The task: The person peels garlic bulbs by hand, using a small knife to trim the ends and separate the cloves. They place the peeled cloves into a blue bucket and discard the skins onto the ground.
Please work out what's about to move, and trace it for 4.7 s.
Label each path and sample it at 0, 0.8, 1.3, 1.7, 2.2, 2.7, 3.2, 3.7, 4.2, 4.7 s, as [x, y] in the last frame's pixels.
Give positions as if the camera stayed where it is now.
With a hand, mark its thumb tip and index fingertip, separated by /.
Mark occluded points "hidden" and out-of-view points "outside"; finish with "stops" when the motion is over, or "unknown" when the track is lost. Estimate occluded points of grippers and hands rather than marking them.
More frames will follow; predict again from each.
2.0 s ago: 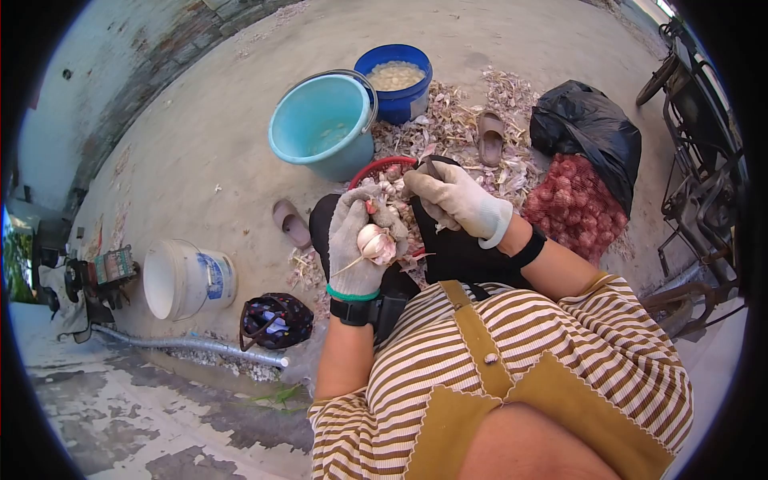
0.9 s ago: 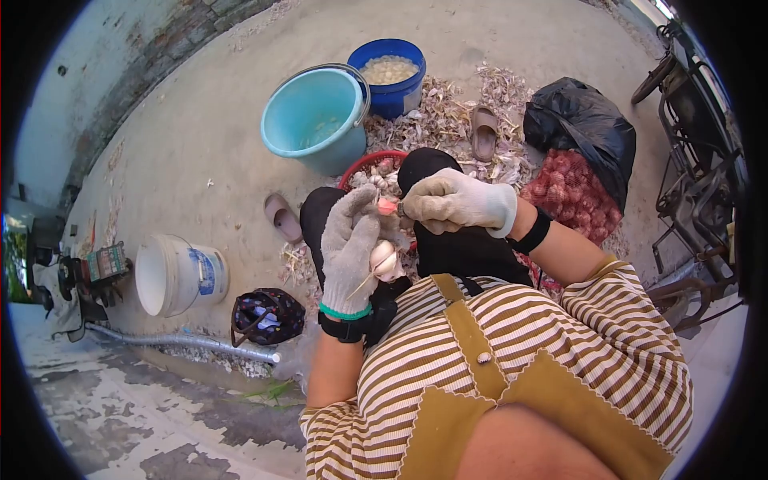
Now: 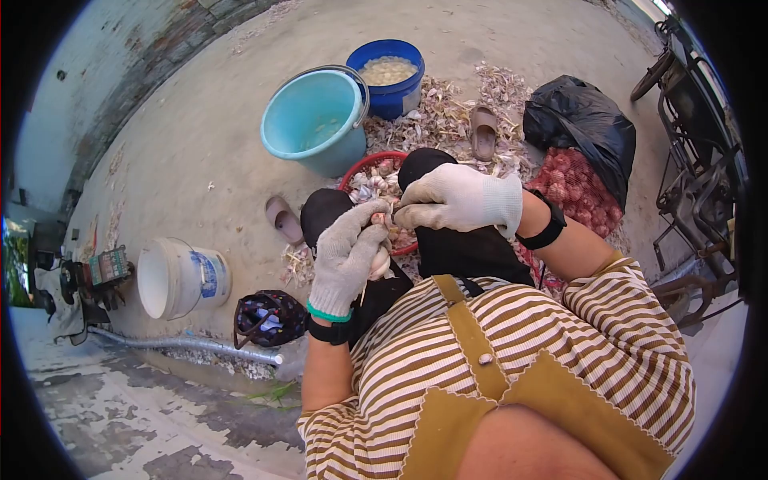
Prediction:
left hand: [379, 226]/[387, 208] [390, 232]/[388, 204] [385, 225]/[385, 198] [389, 232]/[393, 212] [375, 219]/[373, 194] [376, 220]/[379, 196] [383, 224]/[384, 201] [384, 220]/[381, 199] [389, 225]/[389, 205] [371, 209]/[372, 195]
right hand: [404, 220]/[405, 216] [399, 216]/[410, 214] [404, 225]/[423, 211] [411, 212]/[419, 207] [403, 213]/[410, 199] [403, 218]/[417, 209] [406, 221]/[418, 211] [410, 219]/[420, 210] [413, 217]/[419, 212] [410, 218]/[420, 218]

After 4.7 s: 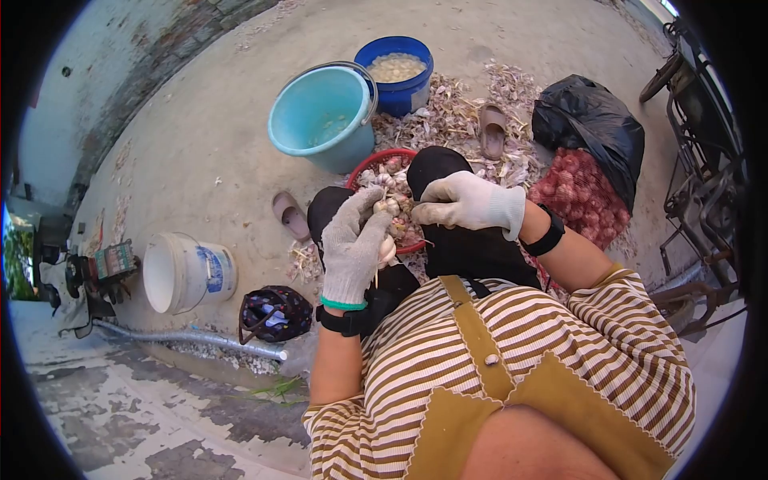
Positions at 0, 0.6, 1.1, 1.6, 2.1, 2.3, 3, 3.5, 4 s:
small knife: hidden [432, 168] [417, 196] [434, 164] [423, 165] [433, 175] [393, 206] [416, 176] [400, 216]
garlic bulb with stem: [385, 250] hidden hidden [400, 251] [385, 264] [373, 269] [361, 214] [383, 216] [383, 236]
small pink garlic clove: [380, 206] [399, 201] [399, 200] [398, 199] [401, 195] [407, 176] hidden hidden hidden
left hand: [378, 209]/[380, 195] [401, 213]/[389, 192] [396, 211]/[404, 206] [394, 215]/[403, 213] [377, 235]/[387, 228] [363, 229]/[374, 230] [329, 193]/[350, 190] [347, 191]/[374, 188] [360, 202]/[381, 213]
right hand: [418, 218]/[428, 218] [406, 179]/[408, 197] [399, 204]/[407, 187] [407, 166]/[404, 185] [400, 173]/[400, 196] [410, 159]/[407, 178] [373, 223]/[377, 206] [389, 187]/[390, 199] [380, 240]/[395, 230]

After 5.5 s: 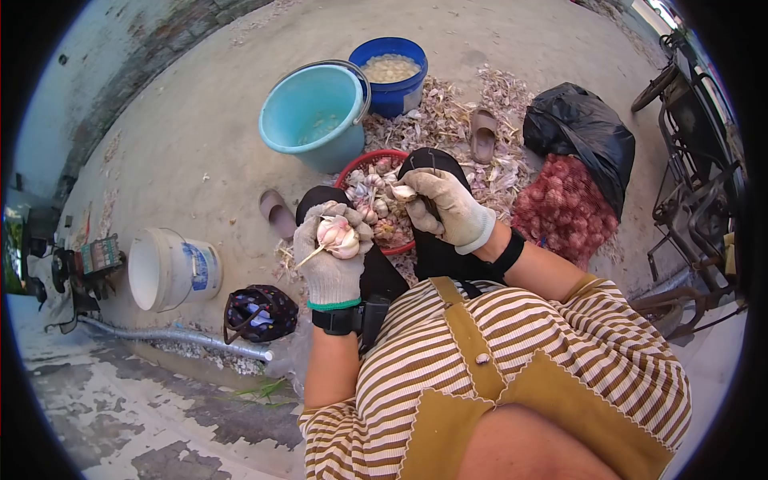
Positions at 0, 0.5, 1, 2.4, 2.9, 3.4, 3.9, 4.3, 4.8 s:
small knife: [431, 202] [411, 202] hidden [408, 208] [425, 177] [420, 174] [362, 88] [384, 207] [387, 213]
garlic bulb with stem: [338, 236] [373, 246] [378, 263] hidden [390, 254] [388, 250] [346, 225] [351, 209] [366, 236]
plump garlic clove: [403, 192] [371, 216] [389, 242] [391, 211] [396, 211] [391, 207] [312, 99] hidden hidden
left hand: [314, 207]/[334, 201] [354, 207]/[372, 208] [382, 228]/[389, 239] [384, 222]/[380, 205] [378, 217]/[390, 206] [374, 215]/[384, 204] [315, 198]/[337, 198] [310, 193]/[341, 186] [328, 203]/[359, 209]
right hand: [409, 175]/[400, 195] [400, 212]/[405, 189] [417, 236]/[416, 221] [396, 216]/[402, 196] [405, 196]/[399, 211] [392, 183]/[392, 206] [345, 106]/[345, 120] [365, 222]/[371, 202] [370, 234]/[376, 234]

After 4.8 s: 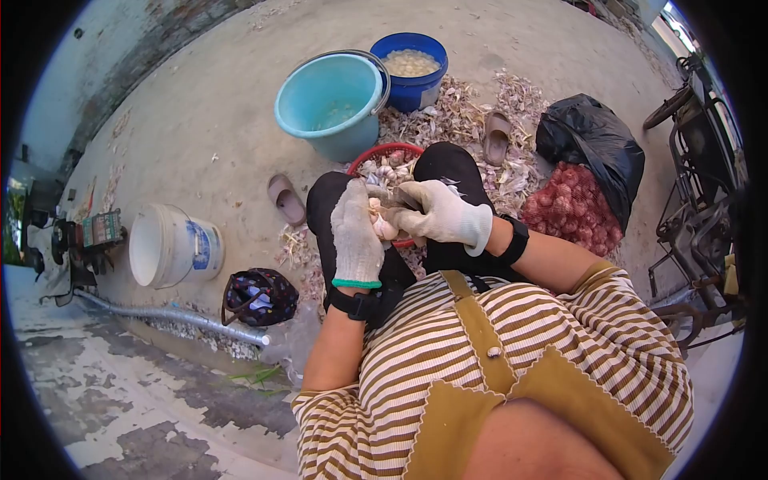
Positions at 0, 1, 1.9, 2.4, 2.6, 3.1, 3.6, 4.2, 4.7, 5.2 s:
small knife: [406, 199] [445, 180] [437, 176] [418, 209] [417, 214] [419, 200] [416, 214] [416, 209] [415, 206] hidden
garlic bulb with stem: [383, 221] [364, 220] [409, 240] [391, 253] [391, 255] [393, 251] [406, 247] [388, 248] [401, 244] [408, 250]
slender garlic clove: hidden [427, 191] [406, 206] [402, 221] [405, 226] [403, 198] [403, 207] [385, 211] [402, 210] [405, 215]
left hand: [348, 184]/[377, 193] [336, 188]/[357, 190] [394, 205]/[397, 196] [388, 210]/[396, 204] [394, 215]/[402, 209] [382, 215]/[376, 188] [393, 206]/[402, 193] [374, 209]/[386, 198] [393, 210]/[398, 197] [405, 223]/[404, 201]
right hand: [388, 219]/[393, 219] [425, 179]/[407, 194] [413, 173]/[414, 198] [426, 218]/[417, 207] [428, 226]/[419, 214] [432, 203]/[425, 217] [428, 210]/[421, 219] [439, 189]/[439, 198] [428, 216]/[422, 208] [428, 216]/[431, 226]

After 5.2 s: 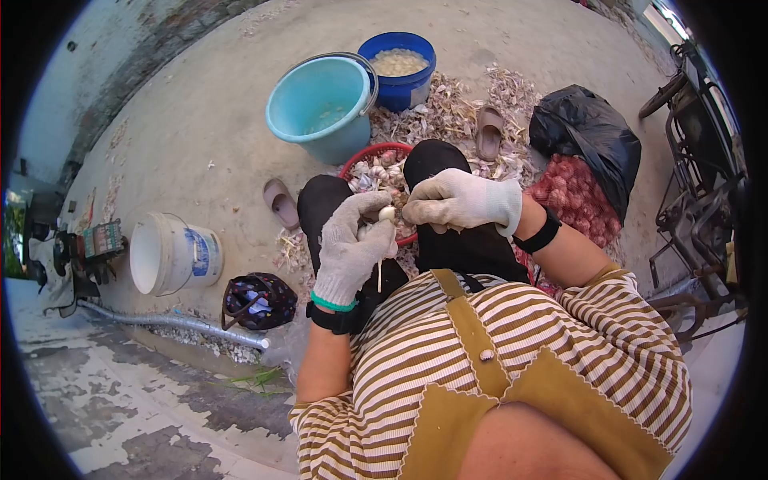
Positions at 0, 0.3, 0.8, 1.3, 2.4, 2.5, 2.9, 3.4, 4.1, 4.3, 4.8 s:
small knife: hidden hidden hidden [413, 214] [408, 202] [409, 203] [409, 192] [412, 185] [445, 162] [408, 184] [421, 177]
garlic bulb with stem: [390, 249] [394, 252] [400, 257] [390, 243] [392, 243] [395, 244] [404, 247] [410, 243] [378, 227] [387, 236] [377, 228]
slender garlic clove: [386, 214] [397, 225] [396, 222] [379, 212] [387, 211] [390, 212] hidden hidden [371, 195] [388, 200] [371, 196]
left hand: [387, 222]/[385, 200] [399, 234]/[398, 212] [392, 227]/[394, 205] [375, 211]/[374, 199] [370, 202]/[382, 188] [374, 207]/[387, 193] [384, 202]/[395, 194] [392, 202]/[398, 184] [352, 190]/[371, 186] [372, 191]/[391, 189] [350, 186]/[374, 190]
right hand: [408, 214]/[414, 224] [413, 221]/[420, 234] [418, 233]/[422, 235] [426, 221]/[433, 225] [398, 219]/[391, 195] [400, 219]/[390, 197] [392, 204]/[388, 198] [391, 195]/[389, 191] [422, 167]/[420, 167] [398, 197]/[385, 181] [409, 186]/[417, 180]

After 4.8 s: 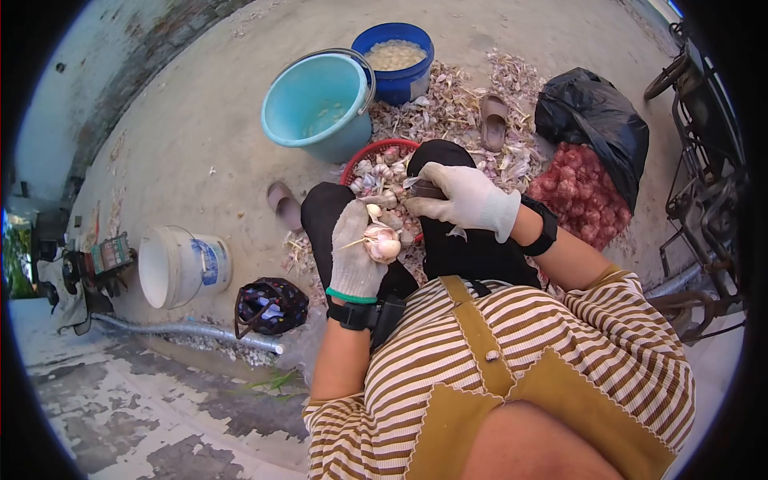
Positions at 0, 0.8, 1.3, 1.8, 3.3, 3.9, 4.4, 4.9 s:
small knife: [425, 188] [426, 193] [427, 196] hidden [418, 189] [442, 180] [419, 186] [431, 178]
garlic bulb with stem: [382, 244] [403, 253] [396, 252] [403, 259] [387, 185] [407, 212] [404, 207] [392, 218]
slender garlic clove: [373, 211] [394, 220] [391, 217] [401, 226] hidden hidden hidden hidden
left hand: [351, 202]/[376, 204] [372, 208]/[382, 215] [368, 208]/[388, 210] [392, 211]/[400, 223] [351, 142]/[374, 138] [367, 165]/[380, 157] [383, 179]/[402, 181] [370, 190]/[391, 184]
right hand: [413, 199]/[420, 190] [426, 220]/[423, 207] [433, 211]/[432, 194] [426, 218]/[429, 208] [394, 209]/[405, 175] [408, 184]/[412, 202] [400, 196]/[407, 188] [431, 164]/[420, 202]

